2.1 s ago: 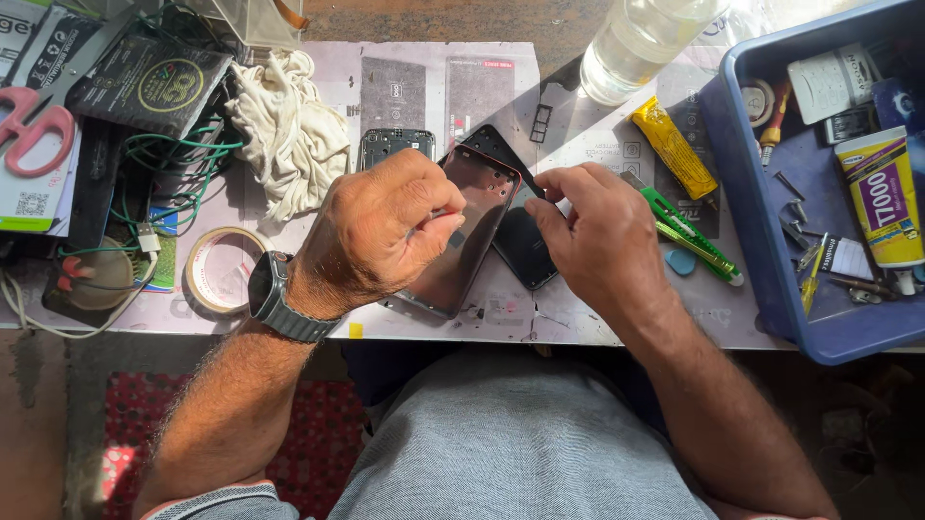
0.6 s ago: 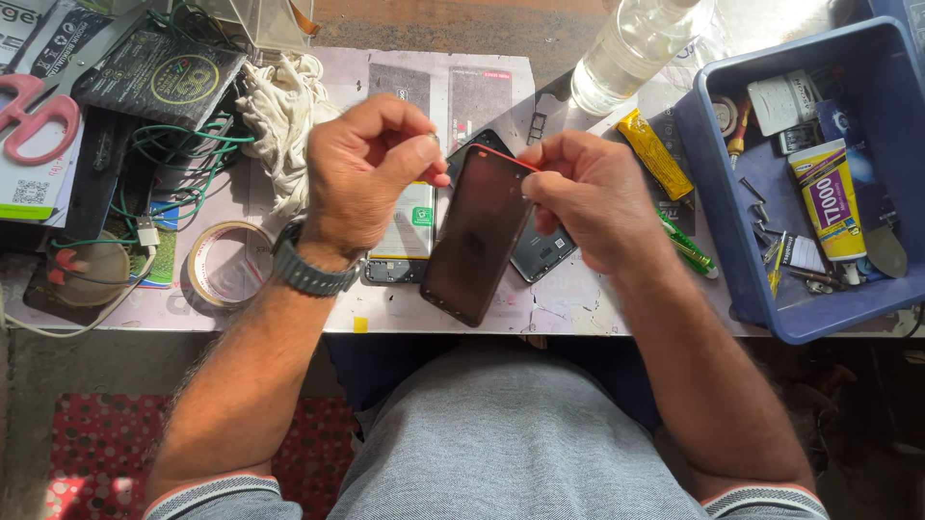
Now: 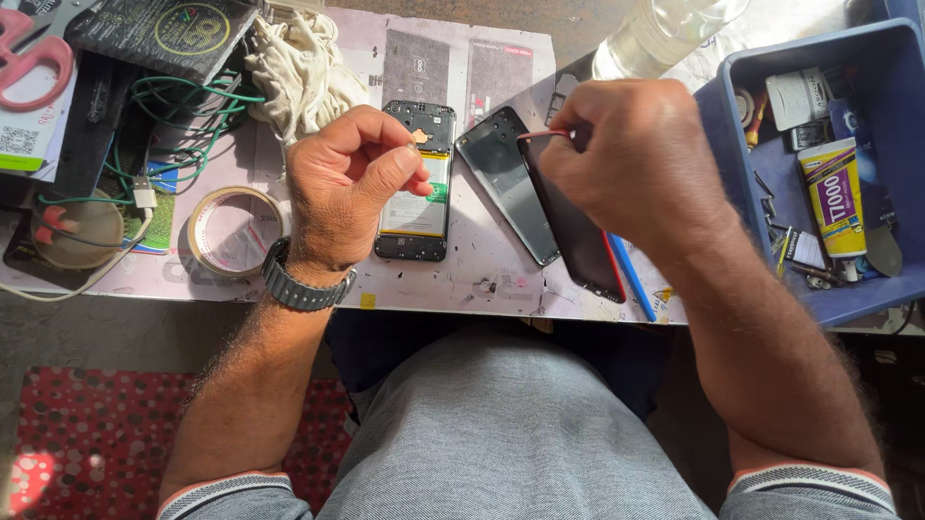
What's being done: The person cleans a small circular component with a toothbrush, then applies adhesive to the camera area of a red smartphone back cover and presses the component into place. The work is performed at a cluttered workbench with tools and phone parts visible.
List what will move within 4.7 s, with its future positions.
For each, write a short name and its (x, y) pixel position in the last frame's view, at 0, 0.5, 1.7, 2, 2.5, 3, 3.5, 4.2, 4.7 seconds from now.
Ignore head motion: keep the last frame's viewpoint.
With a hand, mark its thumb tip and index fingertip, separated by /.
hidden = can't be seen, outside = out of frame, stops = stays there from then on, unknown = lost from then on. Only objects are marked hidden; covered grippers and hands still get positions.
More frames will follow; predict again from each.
red smartphone back cover: (575, 224) (482, 245) (556, 243) (567, 269) (573, 281) (563, 290) (553, 259) (552, 297) (544, 304)
small circular component: hidden hidden (463, 203) (493, 208) hidden hidden hidden hidden hidden
left hand: (411, 152)/(412, 145) (388, 131)/(390, 128) (454, 212)/(449, 192) (493, 216)/(485, 198) (555, 223)/(553, 209) (541, 239)/(534, 220) (513, 240)/(506, 223) (539, 229)/(538, 210) (532, 235)/(531, 223)
right hand: (549, 135)/(560, 137) (446, 251)/(473, 196) (548, 297)/(592, 208) (563, 335)/(581, 222) (632, 307)/(536, 267) (596, 339)/(537, 254) (540, 320)/(589, 232) (600, 322)/(511, 285) (589, 330)/(505, 291)

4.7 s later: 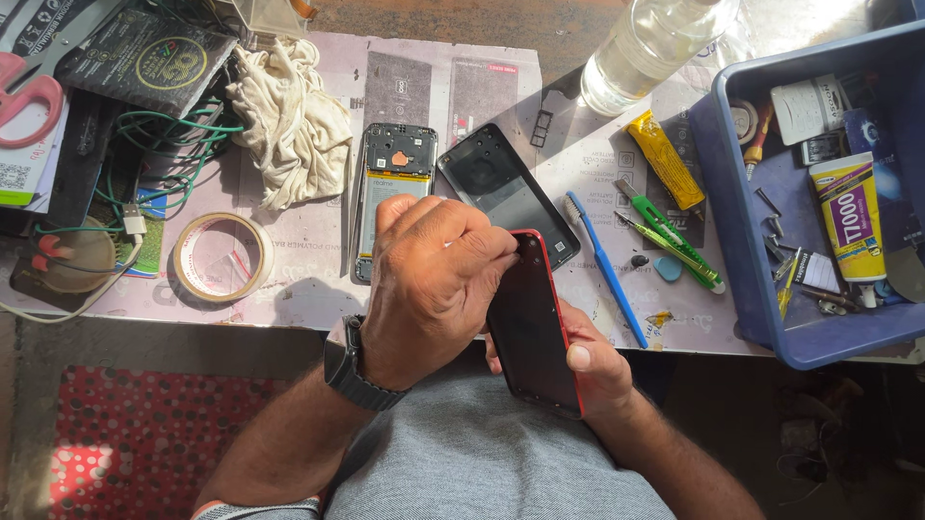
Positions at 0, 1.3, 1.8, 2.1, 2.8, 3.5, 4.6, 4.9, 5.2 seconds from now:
red smartphone back cover: (533, 326) (521, 348) (525, 355) (523, 357) (530, 352) (524, 354) (516, 364) (509, 373) (509, 383)
left hand: (513, 259)/(509, 249) (503, 285)/(491, 260) (503, 298)/(502, 283) (502, 301)/(495, 292) (495, 289)/(493, 275) (489, 291)/(493, 275) (489, 304)/(485, 290) (494, 325)/(491, 314) (500, 339)/(494, 323)
right hand: (576, 356)/(496, 310) (566, 387)/(486, 319) (572, 392)/(486, 332) (573, 390)/(483, 334) (594, 360)/(484, 340) (580, 373)/(482, 351) (571, 395)/(485, 359) (540, 345)/(522, 311) (522, 331)/(522, 320)

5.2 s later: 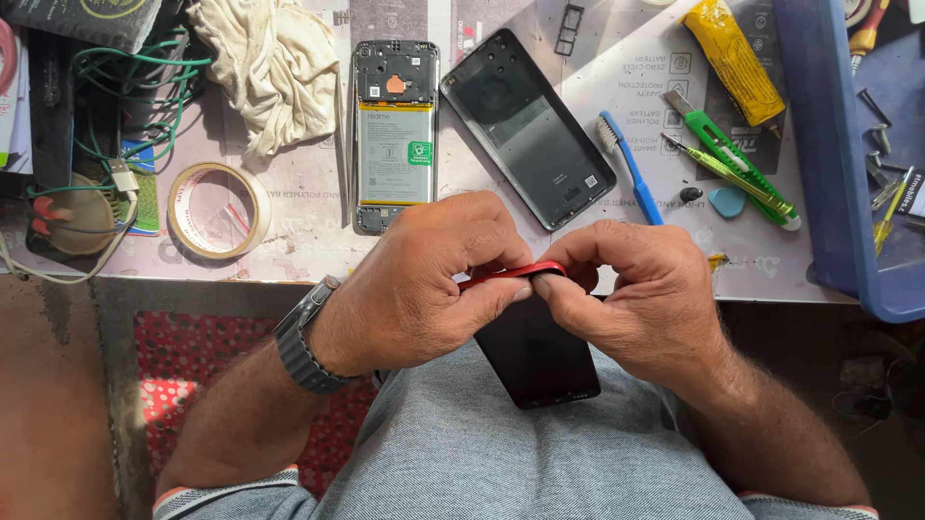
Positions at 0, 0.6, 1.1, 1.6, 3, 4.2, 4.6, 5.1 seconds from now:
red smartphone back cover: (532, 338) (540, 341) (555, 337) (559, 336) (557, 343) (542, 333) (544, 332) (530, 319)
left hand: (520, 291)/(512, 274) (527, 293)/(529, 274) (534, 289)/(556, 262) (551, 280)/(540, 271) (547, 286)/(528, 280) (526, 282)/(517, 273) (525, 281)/(516, 271) (502, 243)/(496, 240)
right hand: (547, 280)/(547, 267) (551, 285)/(563, 280) (578, 276)/(585, 274) (589, 276)/(594, 272) (581, 285)/(590, 285) (558, 279)/(556, 273) (558, 279)/(559, 275) (565, 358)/(491, 265)

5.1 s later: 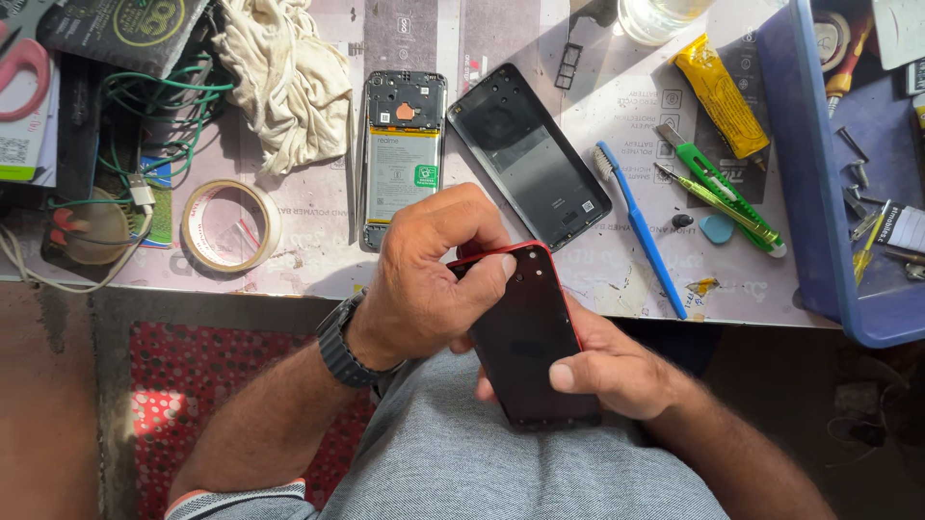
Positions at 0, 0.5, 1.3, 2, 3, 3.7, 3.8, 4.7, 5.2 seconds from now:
red smartphone back cover: (528, 337) (542, 349) (521, 296) (530, 277) (525, 285) (551, 303) (554, 301) (527, 331) (524, 324)
left hand: (502, 263)/(496, 260) (495, 282)/(500, 269) (464, 287)/(483, 279) (453, 271)/(459, 281) (463, 278)/(489, 278) (484, 273)/(516, 251) (497, 269)/(514, 253) (500, 277)/(510, 256) (504, 274)/(515, 246)
right hand: (561, 376)/(491, 283) (559, 400)/(505, 366) (506, 358)/(505, 246) (520, 333)/(507, 254) (512, 348)/(515, 231) (548, 337)/(512, 263) (554, 328)/(511, 272) (538, 283)/(564, 262) (527, 262)/(540, 255)

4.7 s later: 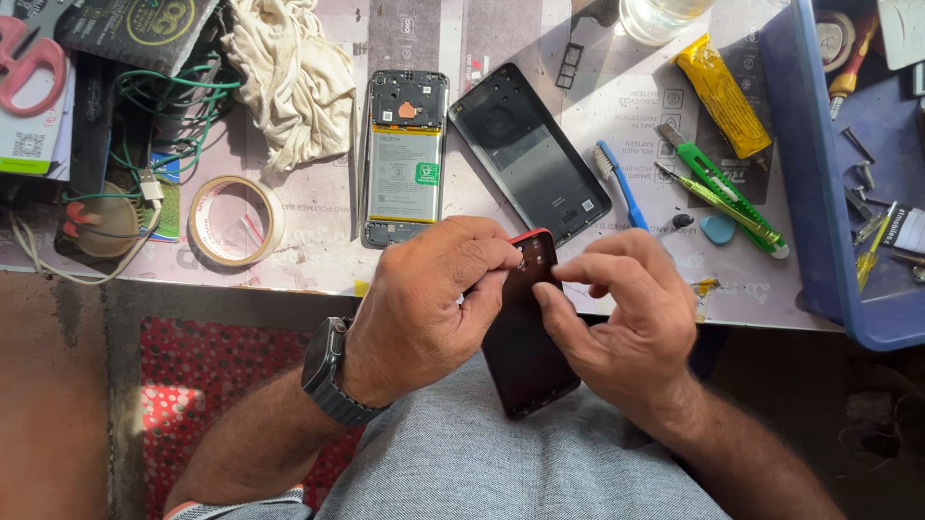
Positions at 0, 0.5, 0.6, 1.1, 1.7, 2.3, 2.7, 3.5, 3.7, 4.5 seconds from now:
red smartphone back cover: (525, 329) (523, 322) (524, 321) (530, 314) (542, 329) (539, 334) (537, 333) (451, 291) (456, 295) (471, 299)
small circular component: hidden (520, 252) (522, 250) (528, 247) (554, 259) (553, 262) (550, 263) (557, 278) (565, 283) (574, 287)
left hand: (499, 275)/(509, 254) (503, 272)/(514, 244) (504, 267)/(514, 243) (505, 265)/(509, 245) (511, 262)/(505, 231) (508, 268)/(506, 237) (508, 269)/(505, 242) (408, 235)/(396, 209) (424, 238)/(411, 210) (447, 245)/(434, 218)
right hand: (538, 282)/(563, 260) (527, 261)/(540, 253) (528, 261)/(541, 253) (539, 260)/(545, 248) (567, 272)/(568, 260) (565, 276)/(568, 262) (565, 277)/(567, 263) (579, 302)/(573, 282) (594, 301)/(586, 287) (594, 296)/(600, 297)

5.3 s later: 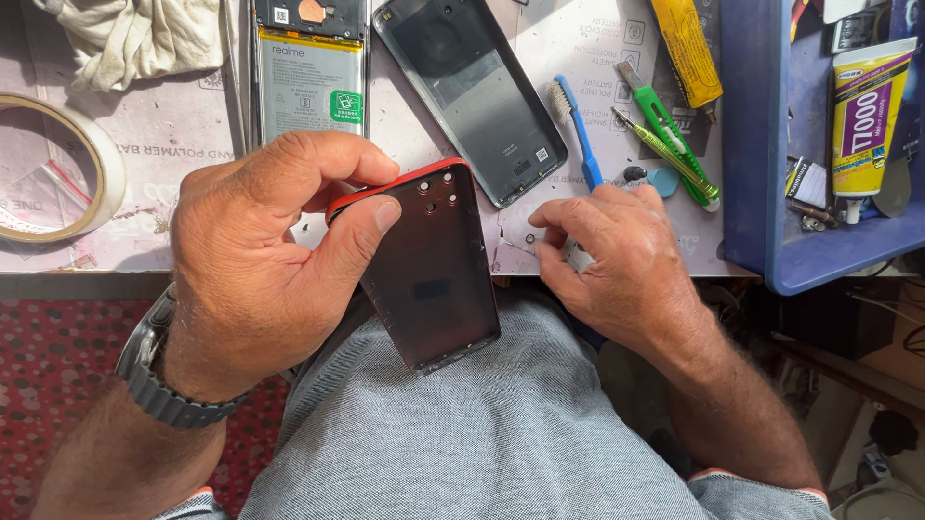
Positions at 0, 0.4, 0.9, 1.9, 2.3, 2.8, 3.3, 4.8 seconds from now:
red smartphone back cover: (422, 266) (431, 282) (461, 298) (492, 354) (486, 358) stops
yellow Maxo Bond adhesive tube: (688, 43) (688, 43) (688, 43) (702, 202) (686, 190) (706, 285) (643, 317) (643, 318)
left hand: (389, 203)/(374, 168) (402, 202)/(397, 174) (440, 196)/(451, 178) (490, 222)/(499, 224) (489, 226)/(498, 228) (489, 226)/(499, 228) stops
right hand: (547, 247)/(543, 230) (603, 206)/(605, 189) (662, 87)/(689, 72) (674, 233)/(697, 170) (690, 212)/(672, 157) (656, 298)/(728, 238) (594, 309)/(672, 281) (593, 306)/(664, 276)

